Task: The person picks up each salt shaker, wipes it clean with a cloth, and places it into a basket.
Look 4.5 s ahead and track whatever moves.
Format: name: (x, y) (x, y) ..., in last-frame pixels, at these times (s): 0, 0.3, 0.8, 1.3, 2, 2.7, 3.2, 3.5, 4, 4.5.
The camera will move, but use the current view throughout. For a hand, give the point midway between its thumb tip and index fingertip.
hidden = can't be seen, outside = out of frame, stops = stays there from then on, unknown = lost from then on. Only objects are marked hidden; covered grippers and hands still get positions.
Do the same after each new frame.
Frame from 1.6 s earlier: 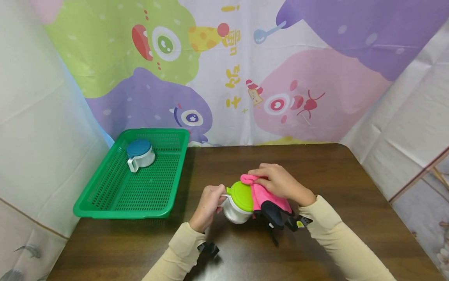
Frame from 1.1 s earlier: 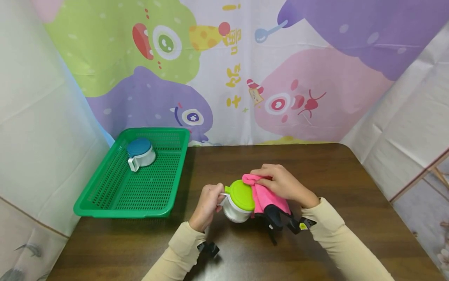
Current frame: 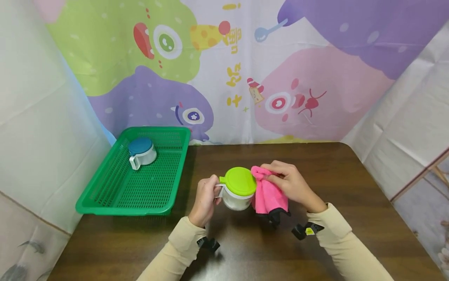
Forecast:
salt shaker with lime green lid: (239, 188) (236, 184) (231, 179) (227, 173) (217, 164) (204, 152) (193, 145) (188, 142) (180, 135) (171, 134)
pink cloth with black edge: (269, 195) (270, 194) (270, 192) (273, 190) (283, 186) (301, 183) (315, 181) (322, 180) (332, 181) (332, 185)
left hand: (215, 184) (212, 182) (208, 177) (202, 172) (192, 164) (181, 153) (171, 148) (166, 146) (160, 141) (154, 140)
right hand: (258, 172) (260, 170) (262, 169) (266, 167) (277, 163) (295, 160) (308, 157) (314, 157) (324, 158) (321, 161)

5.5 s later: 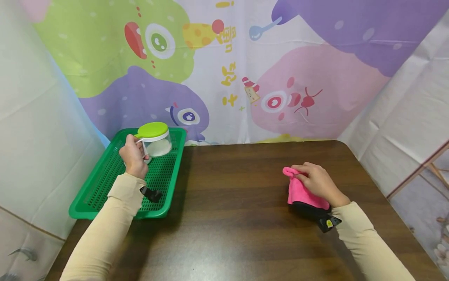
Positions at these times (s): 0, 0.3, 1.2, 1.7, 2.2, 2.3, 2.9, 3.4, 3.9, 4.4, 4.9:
salt shaker with lime green lid: (155, 139) (153, 141) (157, 145) (160, 145) (161, 147) (160, 147) (162, 149) stops
pink cloth with black edge: (305, 194) (300, 195) (289, 200) stops
left hand: (139, 144) (137, 146) (143, 147) (147, 145) (148, 146) (148, 147) (150, 147) (152, 147) (153, 147) (156, 148) (157, 153)
right hand: (288, 170) (282, 172) (270, 179) (264, 185) (267, 186) (269, 186) (271, 192) (272, 190) (275, 193) (274, 197) (276, 192)

